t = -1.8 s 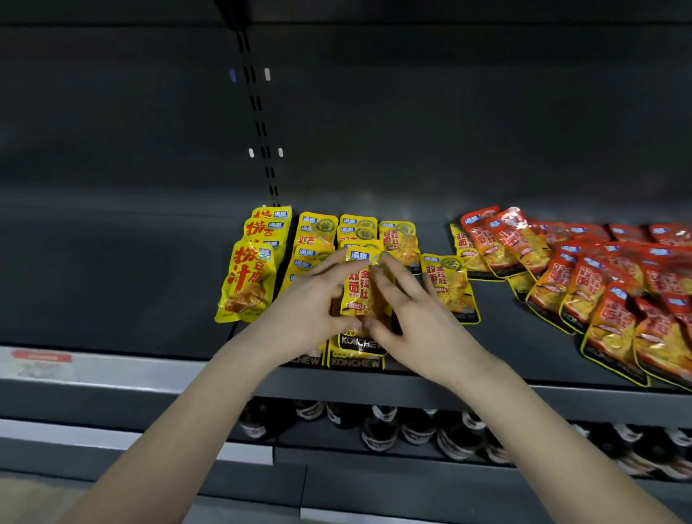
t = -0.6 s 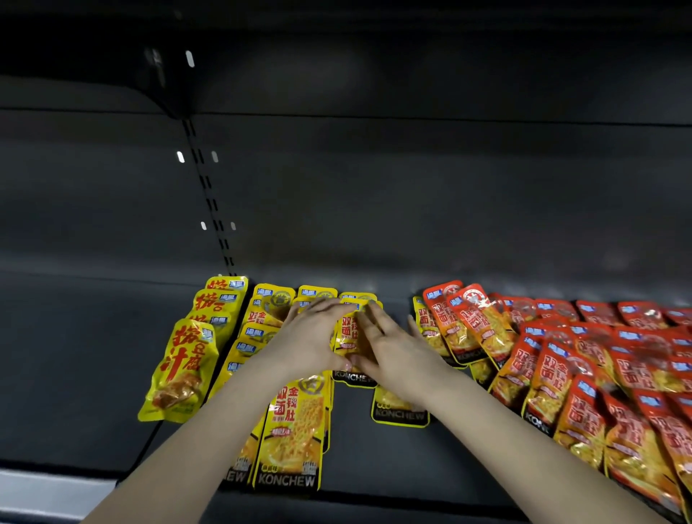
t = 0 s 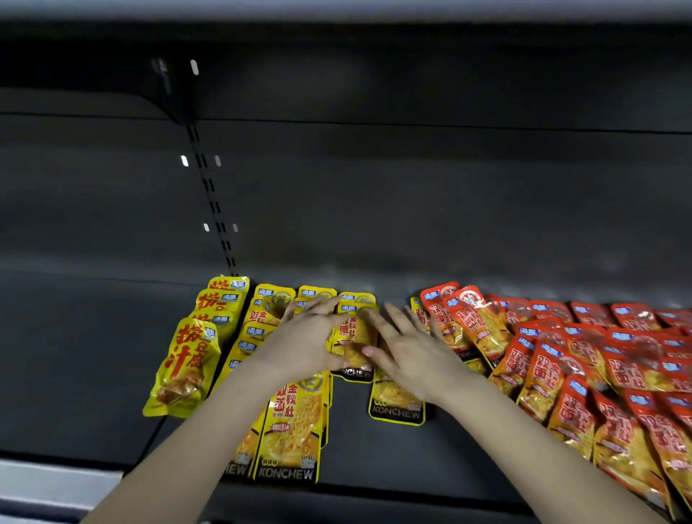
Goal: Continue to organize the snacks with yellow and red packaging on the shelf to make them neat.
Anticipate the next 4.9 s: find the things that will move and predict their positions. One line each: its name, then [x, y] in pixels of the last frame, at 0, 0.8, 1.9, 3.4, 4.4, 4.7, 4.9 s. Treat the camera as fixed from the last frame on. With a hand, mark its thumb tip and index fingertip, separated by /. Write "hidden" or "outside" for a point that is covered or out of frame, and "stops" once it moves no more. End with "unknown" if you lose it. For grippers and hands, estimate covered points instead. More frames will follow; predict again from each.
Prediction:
yellow KONCHEW snack packet: [354, 340] [362, 321] stops
yellow KONCHEW snack packet: [397, 389] [416, 388] [350, 360] [359, 368] stops
yellow KONCHEW snack packet: [421, 319] [421, 319] [421, 319] [426, 324] [423, 386] [426, 403] [426, 406]
red KONCHEW snack packet: [481, 322] [481, 322] [481, 322] [483, 329] [449, 311] stops
left hand: [351, 360]/[354, 306] [413, 432]/[407, 350] [356, 381]/[368, 325] [448, 379]/[442, 332] [436, 444]/[427, 378] [439, 468]/[430, 400] [442, 457]/[428, 409]
right hand: [364, 344]/[368, 303] [410, 422]/[422, 356] [350, 385]/[366, 329] [445, 376]/[444, 339] [437, 431]/[434, 390] [441, 442]/[442, 436] [438, 441]/[433, 410]

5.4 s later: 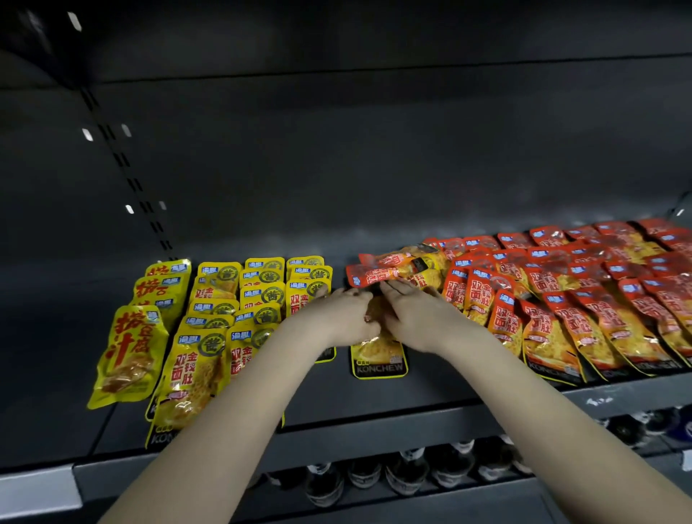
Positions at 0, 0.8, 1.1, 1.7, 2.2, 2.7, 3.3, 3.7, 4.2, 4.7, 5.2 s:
yellow KONCHEW snack packet: [377, 337] [366, 336] [335, 346] [305, 338] [309, 348] [310, 339] stops
yellow KONCHEW snack packet: [429, 272] [429, 272] [429, 272] [429, 272] [429, 272] [434, 281] [442, 286] [418, 301] [377, 319] [366, 323] [384, 319]
left hand: [381, 324]/[372, 288] [368, 340]/[377, 261] [335, 350]/[345, 268] [305, 340]/[301, 285] [333, 326]/[333, 267] [409, 318]/[416, 265] [445, 324]/[449, 286] [435, 340]/[432, 299] [397, 361]/[397, 320] [382, 358]/[374, 298] [398, 358]/[395, 294]
right hand: [377, 305]/[380, 275] [367, 340]/[365, 274] [344, 355]/[329, 284] [314, 347]/[313, 289] [326, 338]/[312, 290] [415, 312]/[412, 274] [452, 314]/[447, 283] [429, 310]/[426, 282] [382, 326]/[384, 287] [369, 327]/[374, 288] [386, 329]/[391, 287]

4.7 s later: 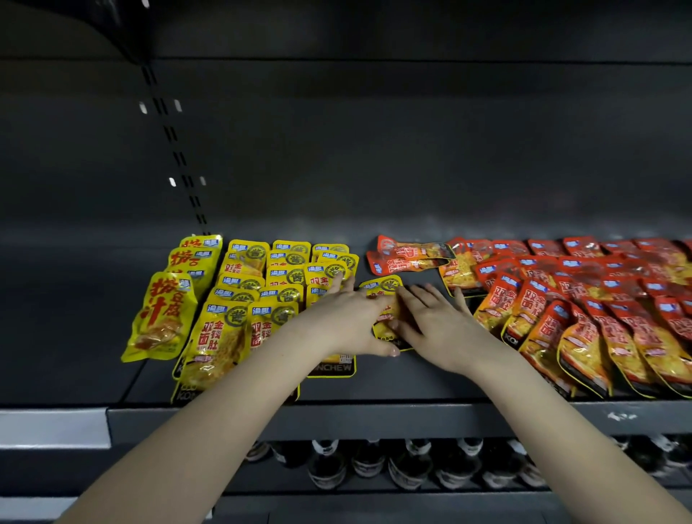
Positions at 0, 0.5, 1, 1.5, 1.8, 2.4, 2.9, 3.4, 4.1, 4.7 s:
yellow KONCHEW snack packet: [387, 311] [405, 310] [404, 281] [322, 321] [321, 340] [327, 347] stops
left hand: [400, 348]/[396, 289] [415, 350]/[418, 288] [402, 316]/[416, 265] [326, 360]/[334, 304] [319, 382]/[331, 327] [319, 339]/[322, 298] [333, 307]/[329, 267] [329, 300]/[332, 263] [355, 331]/[362, 283] [378, 358]/[398, 306]
right hand: [389, 317]/[397, 280] [405, 320]/[414, 281] [407, 306]/[412, 253] [329, 358]/[331, 293] [326, 378]/[333, 313] [342, 348]/[345, 309] [332, 303]/[356, 261] [326, 293]/[340, 263] [356, 323]/[369, 286] [382, 352]/[401, 309]

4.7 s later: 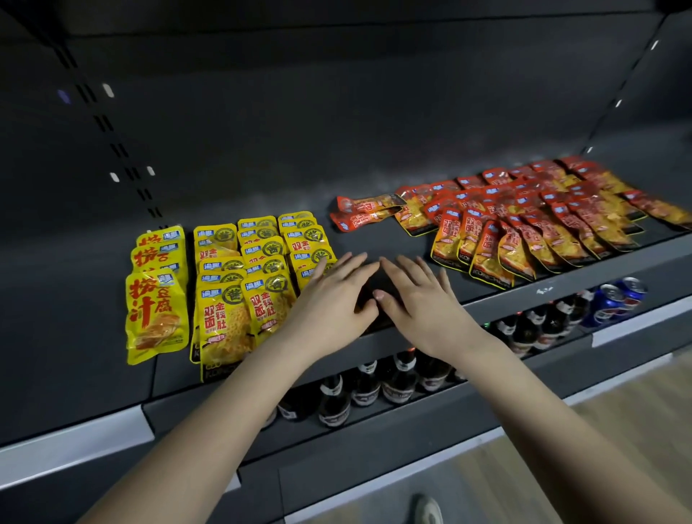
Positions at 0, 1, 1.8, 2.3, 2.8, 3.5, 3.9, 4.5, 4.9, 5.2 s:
red KONCHEW snack packet: hidden [537, 246] [537, 246] [537, 246] [555, 245] [556, 236] [552, 232] [475, 190] [371, 211] [342, 226]
left hand: [375, 294]/[380, 250] [569, 224]/[575, 190] [581, 225]/[567, 189] [574, 223]/[572, 183] [562, 200]/[573, 183] [551, 192]/[573, 181] [564, 186]/[558, 183] [497, 154]/[492, 129] [370, 196]/[373, 157] [344, 224]/[344, 183]
right hand: [377, 289]/[381, 253] [569, 216]/[571, 192] [571, 222]/[582, 194] [572, 219]/[577, 194] [597, 218]/[597, 194] [590, 205]/[599, 189] [588, 199]/[591, 187] [512, 159]/[508, 146] [392, 200]/[387, 155] [358, 220]/[352, 170]

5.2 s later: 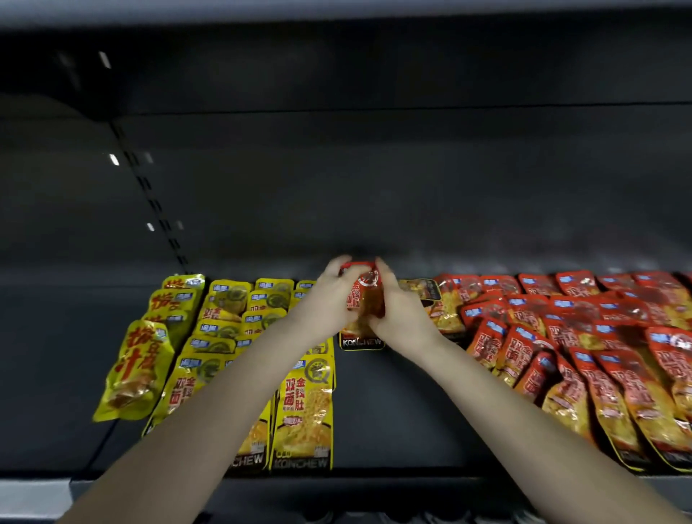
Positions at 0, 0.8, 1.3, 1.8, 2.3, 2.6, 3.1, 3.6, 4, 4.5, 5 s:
red KONCHEW snack packet: [413, 290] [423, 283] [428, 283] [428, 283] [416, 295] [420, 295] [426, 294] [422, 295] [420, 293] [426, 291] [461, 277]
red KONCHEW snack packet: [399, 305] [416, 305] [426, 303] [424, 305] [422, 321] [427, 324] [428, 328] [428, 328] [428, 328] [432, 326] [466, 316]
left hand: [356, 310]/[368, 264] [360, 322]/[359, 268] [358, 312]/[364, 281] [355, 314]/[365, 288] [393, 308]/[404, 281] [403, 311]/[413, 280] [435, 317]/[434, 274] [430, 313]/[436, 276] [433, 316]/[434, 274] [436, 318]/[433, 276] [464, 283]/[453, 246]
right hand: [372, 310]/[378, 252] [390, 310]/[397, 270] [364, 320]/[362, 290] [372, 325]/[378, 294] [409, 345]/[408, 314] [441, 337]/[444, 299] [442, 321]/[449, 286] [435, 311]/[442, 284] [443, 306]/[443, 278] [452, 288]/[436, 275] [504, 292]/[487, 252]

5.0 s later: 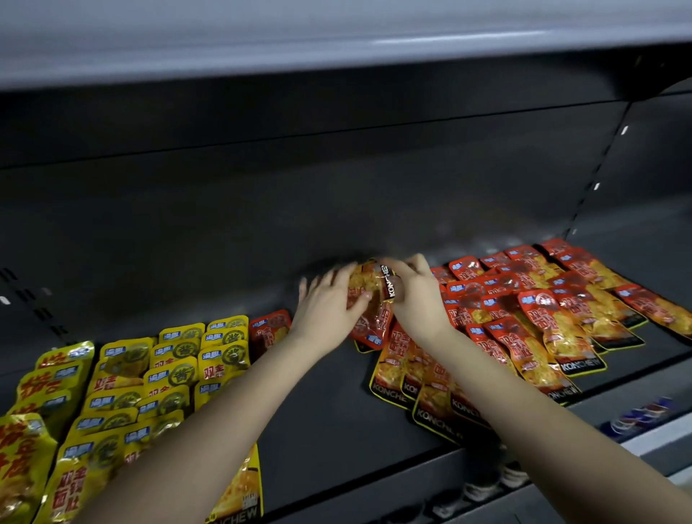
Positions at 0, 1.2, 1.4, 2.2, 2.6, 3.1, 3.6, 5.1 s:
red KONCHEW snack packet: [365, 283] [314, 391] [311, 396] [301, 401] [287, 404] [275, 403] [284, 393] [287, 383]
red KONCHEW snack packet: [374, 319] [306, 350] [296, 356] [284, 352] [284, 352] [284, 352] [283, 343] hidden
left hand: [368, 289]/[354, 256] [313, 362]/[280, 334] [301, 366]/[275, 337] [319, 404]/[296, 391] [332, 478]/[290, 460] [315, 466]/[273, 448] [314, 424]/[294, 401] [300, 351]/[293, 327]
right hand: [403, 289]/[382, 256] [318, 352]/[309, 304] [314, 357]/[296, 311] [313, 356]/[304, 315] [307, 454]/[285, 393] [283, 430]/[271, 383] [285, 350]/[273, 316] [283, 419]/[307, 349]

